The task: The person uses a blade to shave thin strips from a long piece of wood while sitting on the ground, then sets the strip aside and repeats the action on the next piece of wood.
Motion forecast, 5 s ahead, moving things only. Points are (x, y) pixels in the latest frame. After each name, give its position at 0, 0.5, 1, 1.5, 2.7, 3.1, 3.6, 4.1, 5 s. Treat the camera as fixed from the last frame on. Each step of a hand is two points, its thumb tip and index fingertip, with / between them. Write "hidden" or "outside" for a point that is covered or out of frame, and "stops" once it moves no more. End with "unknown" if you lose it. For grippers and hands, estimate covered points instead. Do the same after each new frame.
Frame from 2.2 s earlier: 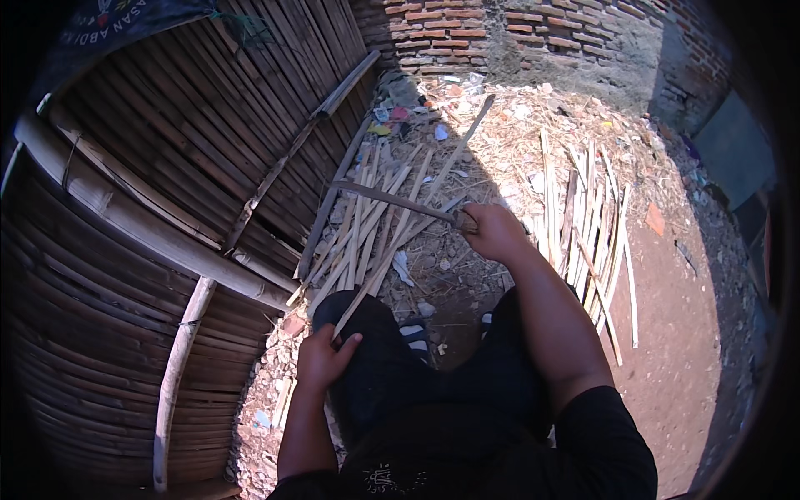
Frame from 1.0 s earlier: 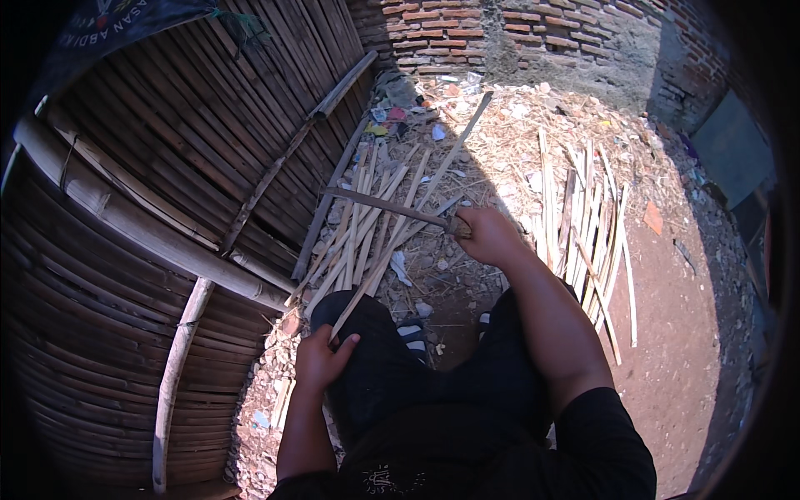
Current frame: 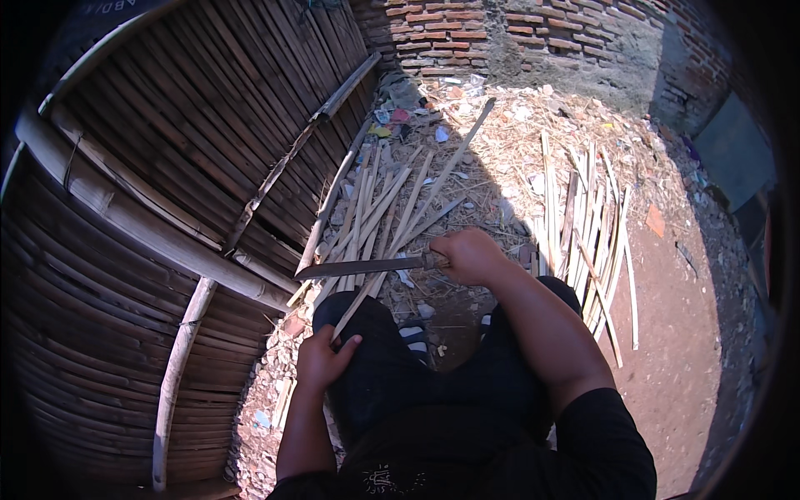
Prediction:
long knife with wooden handle: (372, 266) (449, 174) (367, 287) (423, 189) (368, 280) (428, 182) (371, 276) (413, 196) (387, 240)
right hand: (446, 268)/(440, 252) (478, 217)/(485, 205) (440, 278)/(434, 264) (469, 228)/(474, 217) (442, 275)/(436, 260) (470, 225)/(476, 215) (444, 272)/(439, 256) (473, 224)/(479, 214) (457, 249)/(454, 233)

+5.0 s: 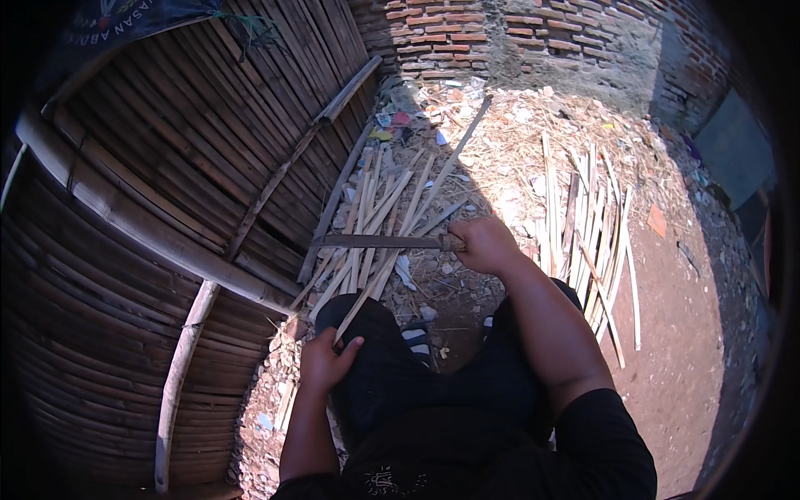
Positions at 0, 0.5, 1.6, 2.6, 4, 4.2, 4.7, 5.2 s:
long knife with wooden handle: (390, 242) (390, 241) (382, 255) (430, 186) (394, 243) (456, 178) (376, 280) (429, 187)
right hand: (459, 251)/(456, 236) (455, 254)/(455, 241) (456, 260)/(452, 246) (475, 229)/(480, 217) (460, 254)/(459, 240) (479, 222)/(486, 207) (449, 276)/(444, 262) (467, 230)/(474, 219)

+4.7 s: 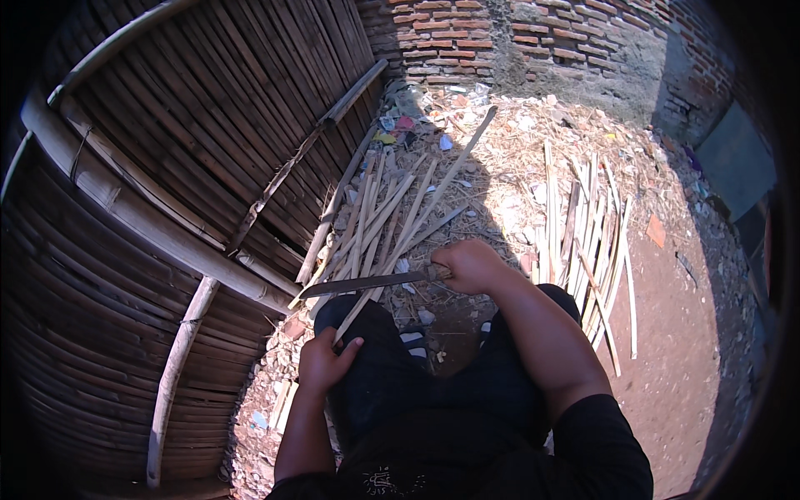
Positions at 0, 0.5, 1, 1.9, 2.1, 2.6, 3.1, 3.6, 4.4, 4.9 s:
long knife with wooden handle: (376, 281) (432, 191) (381, 269) (382, 264) (411, 208) (378, 270) (416, 204) (391, 254) (384, 265) (408, 213)
right hand: (449, 280)/(444, 265) (468, 235)/(475, 224) (452, 270)/(449, 255) (455, 269)/(448, 254) (466, 244)/(467, 230) (452, 272)/(445, 258) (466, 242)/(471, 230) (459, 261)/(459, 248) (455, 268)/(451, 255) (461, 248)/(465, 236)

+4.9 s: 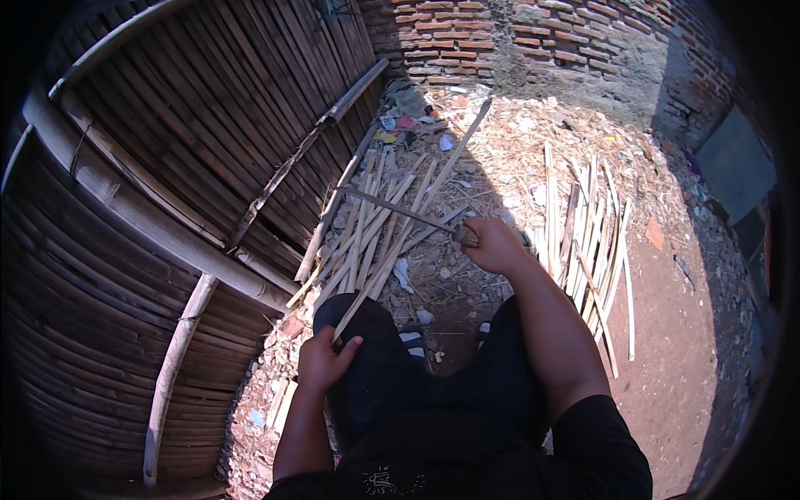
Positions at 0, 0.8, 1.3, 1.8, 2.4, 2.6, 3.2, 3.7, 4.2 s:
long knife with wooden handle: (408, 212) (430, 197) (393, 254) (396, 235) (459, 178) (400, 234) (454, 182) (405, 240) (404, 240)
right hand: (460, 248)/(464, 236) (468, 237)/(475, 224) (458, 263)/(454, 247) (456, 260)/(457, 244) (482, 226)/(488, 211) (459, 259)/(460, 242) (477, 232)/(483, 214) (461, 261)/(462, 244) (458, 265)/(458, 247)

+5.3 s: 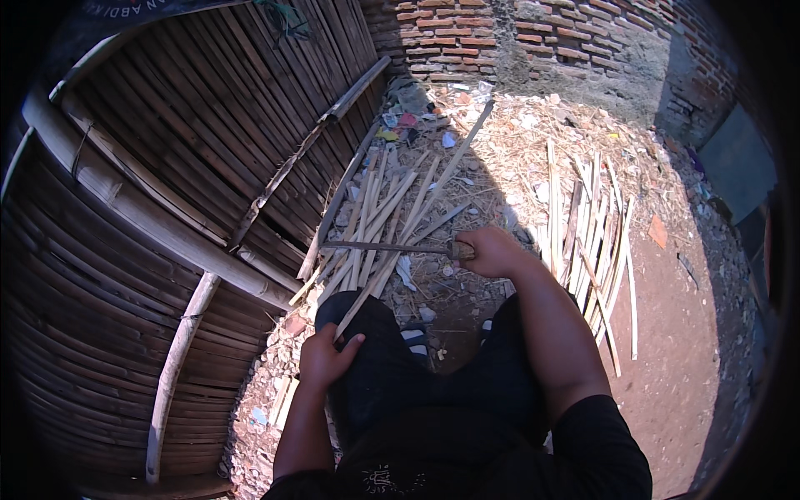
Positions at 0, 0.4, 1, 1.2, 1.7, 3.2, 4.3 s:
long knife with wooden handle: (399, 247) (444, 190) (454, 191) (441, 195) (414, 213) (380, 278) (450, 178)
right hand: (458, 264)/(461, 246) (472, 236)/(479, 219) (476, 233)/(483, 215) (472, 237)/(477, 220) (465, 246)/(471, 229) (449, 278)/(450, 262) (480, 221)/(489, 208)

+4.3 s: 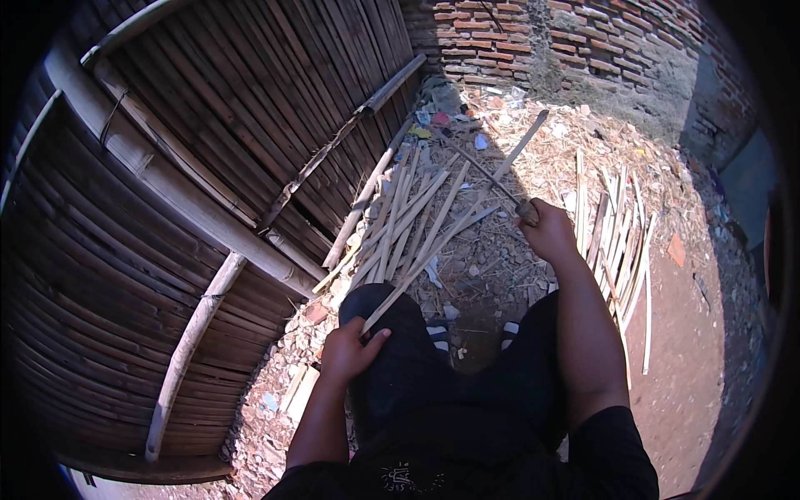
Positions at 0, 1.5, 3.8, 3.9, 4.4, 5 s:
long knife with wooden handle: (490, 177) (450, 192) (439, 217) (484, 186) (404, 273) (435, 211)
long thin bamboo strip: (459, 225) (455, 220) (447, 217) (450, 220) (447, 222) (441, 206)
right hand: (516, 223)/(525, 211) (497, 234)/(505, 220) (499, 246)/(503, 233) (511, 228)/(519, 218) (478, 274)/(477, 259) (469, 258)/(474, 243)

